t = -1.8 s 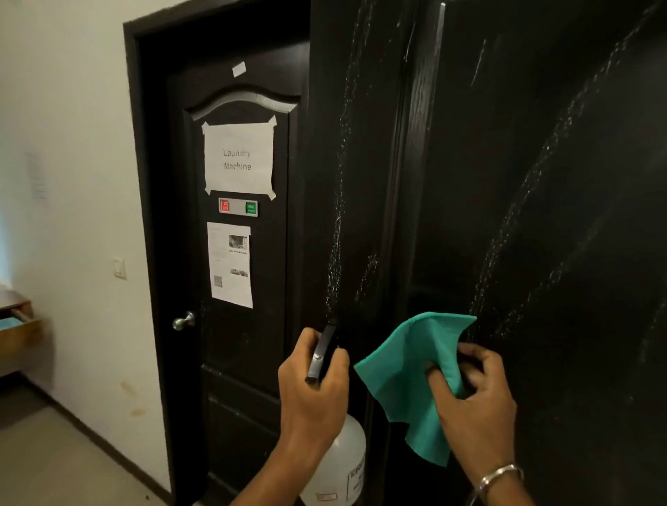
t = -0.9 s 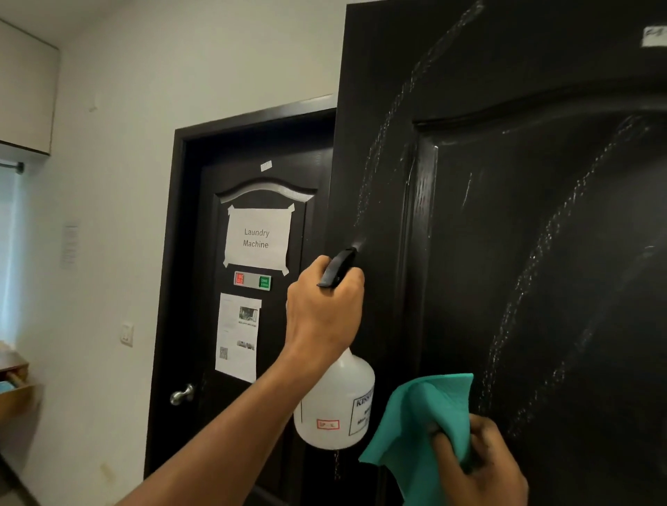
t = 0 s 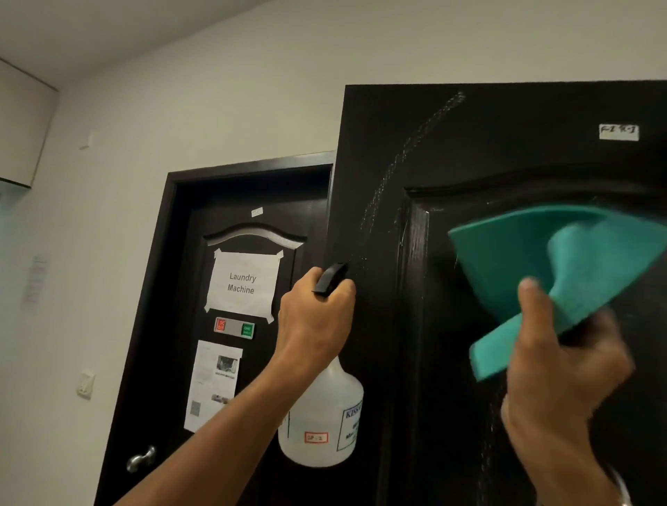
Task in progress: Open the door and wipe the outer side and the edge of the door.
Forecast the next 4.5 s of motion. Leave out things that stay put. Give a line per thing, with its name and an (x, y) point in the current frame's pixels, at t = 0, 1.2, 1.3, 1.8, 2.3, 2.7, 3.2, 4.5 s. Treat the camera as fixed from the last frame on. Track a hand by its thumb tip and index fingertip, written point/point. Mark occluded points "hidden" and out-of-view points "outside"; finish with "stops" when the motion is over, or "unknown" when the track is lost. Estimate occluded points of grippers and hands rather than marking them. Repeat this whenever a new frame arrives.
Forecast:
white spray bottle with black trigger: (323, 402) (301, 315) (301, 320) (305, 323) (309, 326) (357, 389) (332, 429) outside
teal cleaning cloth: (552, 271) (419, 179) (418, 186) (406, 189) (450, 150) (443, 137) (365, 299) (562, 301)
left hand: (352, 280)/(352, 288) (332, 311)/(311, 310) (328, 313)/(307, 315) unknown
right hand: (538, 278)/(542, 283) (411, 177)/(412, 151) (395, 186)/(397, 158) (414, 202)/(382, 174) (415, 151)/(425, 121) (446, 154)/(450, 125) (371, 314)/(354, 295) (576, 324)/(578, 313)

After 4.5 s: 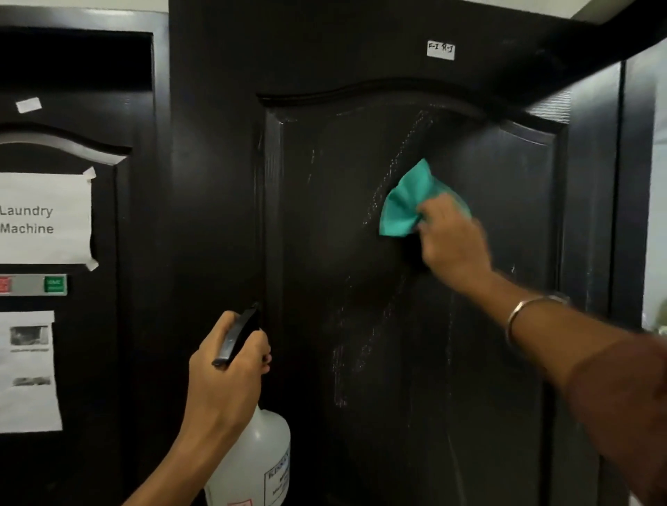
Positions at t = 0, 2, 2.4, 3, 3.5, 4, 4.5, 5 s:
white spray bottle with black trigger: (253, 443) hidden (331, 272) (447, 348) (449, 372) (463, 345) (502, 272) (577, 224)
teal cleaning cloth: (415, 200) (483, 115) (413, 144) (465, 294) (461, 202) (499, 245) (539, 241) (544, 239)
right hand: (424, 220)/(426, 210) (487, 111)/(495, 106) (397, 141)/(398, 128) (451, 304)/(448, 299) (467, 207)/(470, 200) (510, 246)/(506, 237) (544, 244)/(545, 241) (525, 268)/(546, 245)

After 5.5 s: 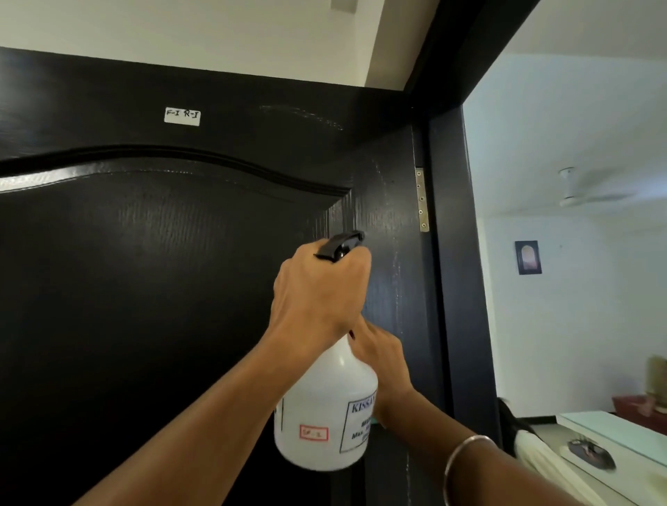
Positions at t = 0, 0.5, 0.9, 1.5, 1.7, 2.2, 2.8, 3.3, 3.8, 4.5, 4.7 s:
white spray bottle with black trigger: (328, 386) (296, 462) (283, 466) (265, 395) (259, 371) (191, 352) (107, 360) (24, 451) outside outside outside
teal cleaning cloth: (374, 420) (402, 227) (377, 438) (342, 254) (345, 246) (235, 116) (260, 95) (183, 140) outside outside outside
left hand: (356, 250)/(358, 272) (321, 332)/(321, 345) (296, 347)/(298, 357) (276, 290)/(279, 300) (269, 272)/(273, 281) (206, 253)/(210, 261) (121, 267)/(127, 276) (61, 329)/(69, 333) outside/(6, 479) outside outside
right hand: (331, 353)/(334, 334) (408, 221)/(411, 210) (375, 453)/(370, 442) (344, 259)/(352, 251) (355, 256)/(355, 244) (234, 108)/(246, 97) (261, 87)/(280, 78) (178, 139)/(198, 122) outside outside outside

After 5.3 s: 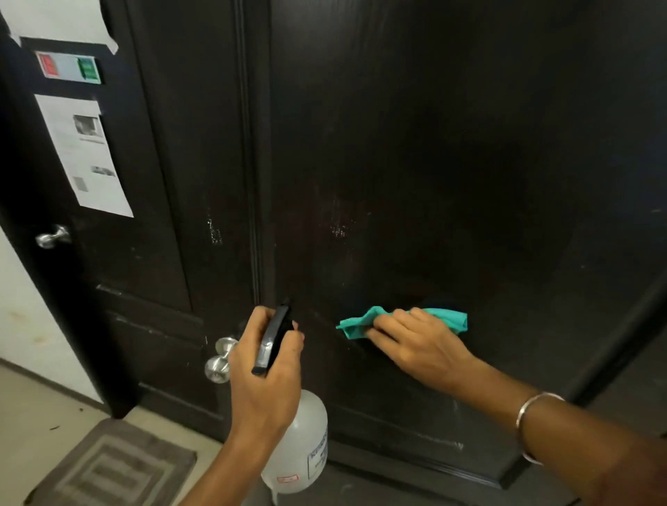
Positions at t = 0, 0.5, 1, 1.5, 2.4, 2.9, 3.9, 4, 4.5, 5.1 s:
white spray bottle with black trigger: (300, 433) (229, 427) (228, 432) (206, 436) (137, 400) (189, 441) outside outside outside outside
teal cleaning cloth: (391, 321) (318, 224) (355, 93) (277, 255) (185, 124) (321, 305) (448, 367) (443, 431) (502, 381) (547, 427)
left hand: (294, 327)/(300, 331) (235, 332)/(237, 337) (236, 343)/(238, 349) (209, 349)/(210, 354) (158, 331)/(159, 333) (217, 370)/(223, 364) (399, 454)/(399, 455) (404, 462)/(406, 460) (421, 478)/(425, 478) outside
right hand: (387, 331)/(371, 325) (330, 238)/(327, 230) (367, 106)/(369, 95) (295, 268)/(282, 261) (199, 138)/(203, 130) (337, 314)/(331, 307) (467, 385)/(463, 379) (466, 442)/(456, 432) (525, 410)/(512, 395) (552, 449)/(543, 429)

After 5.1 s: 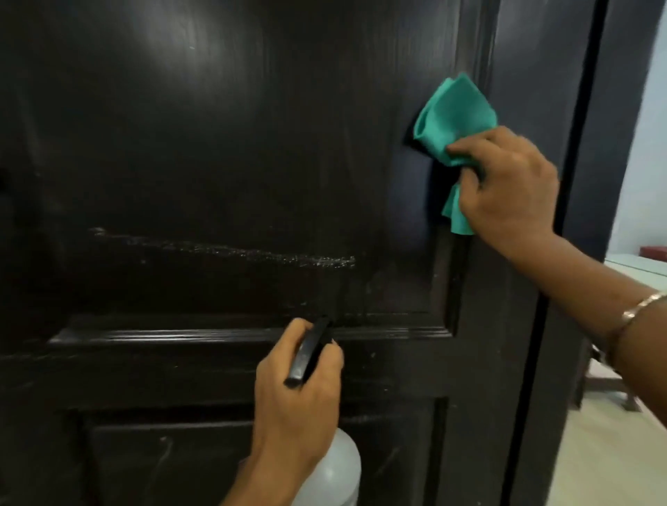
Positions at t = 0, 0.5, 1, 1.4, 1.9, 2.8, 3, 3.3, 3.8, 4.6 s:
white spray bottle with black trigger: (333, 464) outside (206, 492) (149, 490) outside outside outside outside outside outside
teal cleaning cloth: (455, 134) (469, 139) (372, 212) (369, 220) (239, 198) (61, 363) (57, 209) outside outside outside
left hand: (333, 344)/(340, 362) (222, 385)/(218, 409) (212, 360)/(216, 374) (154, 359)/(158, 377) outside outside outside outside outside outside
right hand: (473, 166)/(454, 148) (455, 177)/(451, 158) (375, 249)/(372, 233) (364, 261)/(371, 225) (245, 250)/(240, 206) (106, 380)/(78, 386) (111, 216)/(88, 212) (33, 296)/outside outside outside

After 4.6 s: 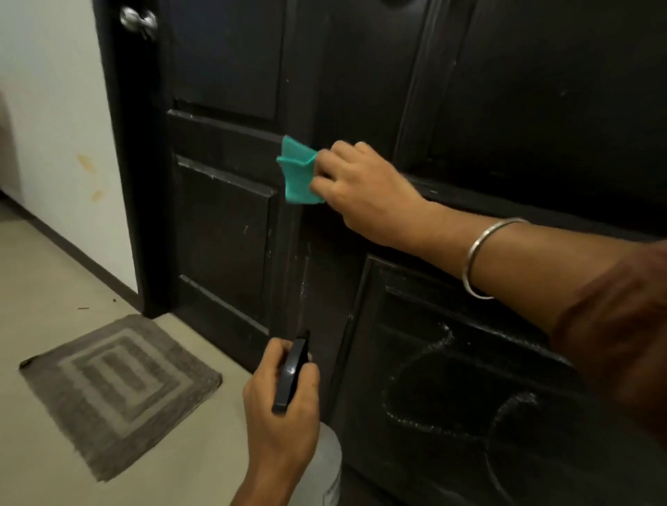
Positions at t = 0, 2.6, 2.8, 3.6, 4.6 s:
white spray bottle with black trigger: (321, 461) hidden outside outside outside
teal cleaning cloth: (302, 172) hidden outside outside (534, 384)

